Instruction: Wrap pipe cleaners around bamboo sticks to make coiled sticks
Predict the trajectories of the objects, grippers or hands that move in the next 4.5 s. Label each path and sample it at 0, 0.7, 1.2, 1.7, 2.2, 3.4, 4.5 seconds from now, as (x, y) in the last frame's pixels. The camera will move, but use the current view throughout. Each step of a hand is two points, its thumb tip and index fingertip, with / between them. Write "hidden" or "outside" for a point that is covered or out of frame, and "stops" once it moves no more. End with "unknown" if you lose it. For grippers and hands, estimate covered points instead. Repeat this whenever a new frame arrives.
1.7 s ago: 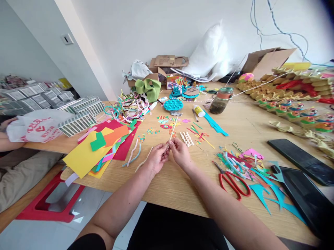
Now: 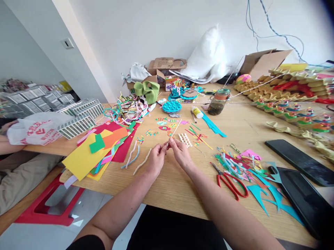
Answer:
bamboo stick: (173, 134) (172, 135) (174, 135) (174, 134) (176, 134) (175, 132) (169, 159)
cream coiled pipe cleaner: (168, 145) (167, 146) (169, 147) (168, 146) (168, 146) (169, 143) (153, 146)
left hand: (168, 146)/(166, 152) (170, 146)/(167, 152) (169, 146)/(171, 150) (170, 146)/(169, 150) (168, 144)/(170, 151) (170, 146)/(170, 157) (153, 138)/(155, 139)
right hand: (170, 139)/(166, 148) (166, 142)/(168, 149) (168, 140)/(170, 148) (168, 142)/(170, 148) (170, 140)/(169, 147) (170, 139)/(169, 145) (166, 152)/(169, 158)

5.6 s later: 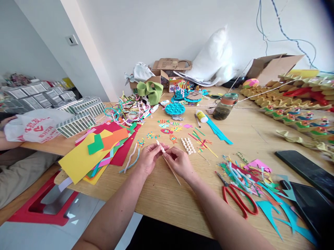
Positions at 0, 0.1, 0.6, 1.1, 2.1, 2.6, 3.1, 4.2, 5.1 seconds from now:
cream coiled pipe cleaner: (161, 147) (161, 146) (160, 148) (159, 149) (158, 147) (157, 147) (156, 146) (159, 146) (169, 165)
left hand: (162, 146)/(164, 145) (162, 146)/(164, 145) (162, 146)/(164, 146) (162, 146)/(162, 147) (160, 145)/(163, 146) (162, 146)/(162, 147) (162, 146)/(161, 147) (161, 145)/(162, 146) (174, 163)/(173, 163)
right hand: (164, 154)/(162, 155) (164, 154)/(163, 155) (164, 155)/(163, 156) (164, 156)/(163, 158) (162, 157)/(163, 160) (161, 155)/(161, 158) (161, 156)/(164, 162) (162, 155)/(163, 159) (168, 150)/(169, 155)

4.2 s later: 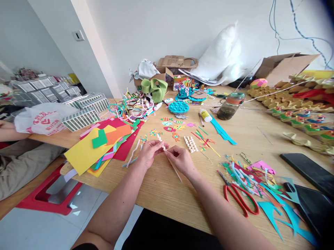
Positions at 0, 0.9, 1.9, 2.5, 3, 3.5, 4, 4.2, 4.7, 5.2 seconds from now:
cream coiled pipe cleaner: (162, 142) (171, 161) (174, 155) (175, 151) (175, 152) (174, 144) (177, 141) (180, 141) (177, 140) (175, 139)
left hand: (164, 142)/(165, 143) (177, 160)/(176, 160) (177, 168)/(177, 166) (174, 156)/(176, 156) (174, 161)/(172, 158) (174, 157)/(169, 152) (174, 153)/(170, 150) (173, 151)/(172, 149) (172, 152)/(172, 152) (173, 152)/(171, 154)
right hand: (165, 152)/(165, 156) (171, 147)/(171, 152) (175, 143)/(174, 149) (177, 142)/(176, 147) (177, 141)/(177, 147) (174, 145)/(174, 150) (172, 149)/(172, 150) (172, 148)/(173, 150) (171, 148)/(172, 151) (170, 147)/(173, 153)

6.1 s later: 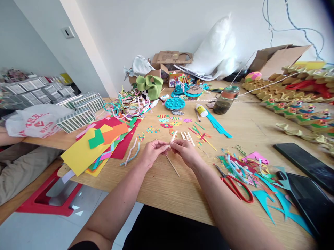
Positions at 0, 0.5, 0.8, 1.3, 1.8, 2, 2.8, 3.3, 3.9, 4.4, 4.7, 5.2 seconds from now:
cream coiled pipe cleaner: (174, 137) (169, 137) (168, 136) (169, 134) (164, 136) (171, 149) (173, 156) (169, 147) (168, 146) (168, 146) (168, 146) (177, 157)
right hand: (169, 143)/(172, 148) (169, 143)/(173, 150) (169, 143)/(173, 150) (169, 142)/(171, 147) (167, 143)/(166, 146) (166, 144)/(165, 145) (166, 145)/(168, 147) (165, 145)/(167, 147) (168, 145)/(168, 148) (167, 145)/(168, 147) (167, 146)/(168, 148) (169, 145)/(171, 149)

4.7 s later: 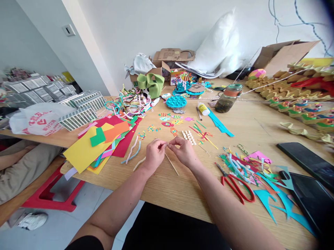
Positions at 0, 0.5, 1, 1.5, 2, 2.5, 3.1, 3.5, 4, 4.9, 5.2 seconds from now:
cream coiled pipe cleaner: (169, 145) (178, 156) (175, 133) (174, 137) (168, 149) (166, 154) (166, 153) (192, 130) (195, 137) stops
left hand: (167, 144)/(168, 147) (168, 145)/(172, 141) (169, 145)/(170, 146) (172, 150)/(172, 150) (165, 140)/(165, 142) (165, 142)/(163, 144) (164, 142)/(163, 143) (163, 139)/(162, 140) (169, 144)/(170, 145) stops
right hand: (169, 145)/(169, 147) (170, 144)/(172, 148) (172, 139)/(171, 138) (171, 139)/(173, 142) (167, 148)/(170, 151) (165, 153)/(167, 155) (164, 153)/(167, 155) (191, 133)/(191, 138) (197, 135)/(197, 140) (199, 140)/(199, 143) (198, 137)/(197, 142)

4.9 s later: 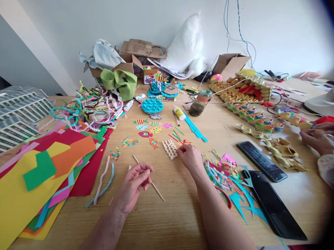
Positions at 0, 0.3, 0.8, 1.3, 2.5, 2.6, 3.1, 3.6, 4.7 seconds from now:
cream coiled pipe cleaner: (174, 147) (173, 147) (173, 147) (171, 147) (172, 147) (173, 147) (161, 148) (153, 153) (153, 155)
left hand: (151, 171)/(152, 170) (151, 171)/(152, 170) (151, 171)/(153, 170) (151, 171)/(153, 171) (152, 171)/(154, 172) (152, 172)/(154, 172) (157, 176)/(156, 169) (156, 176)/(158, 175) (153, 175)/(152, 174)
right hand: (179, 150)/(179, 152) (178, 148)/(178, 153) (178, 151)/(177, 153) (174, 152)/(174, 153) (175, 152)/(174, 156) (175, 152)/(175, 156) (163, 155)/(164, 160) (156, 162)/(158, 166) (155, 171)/(154, 171)

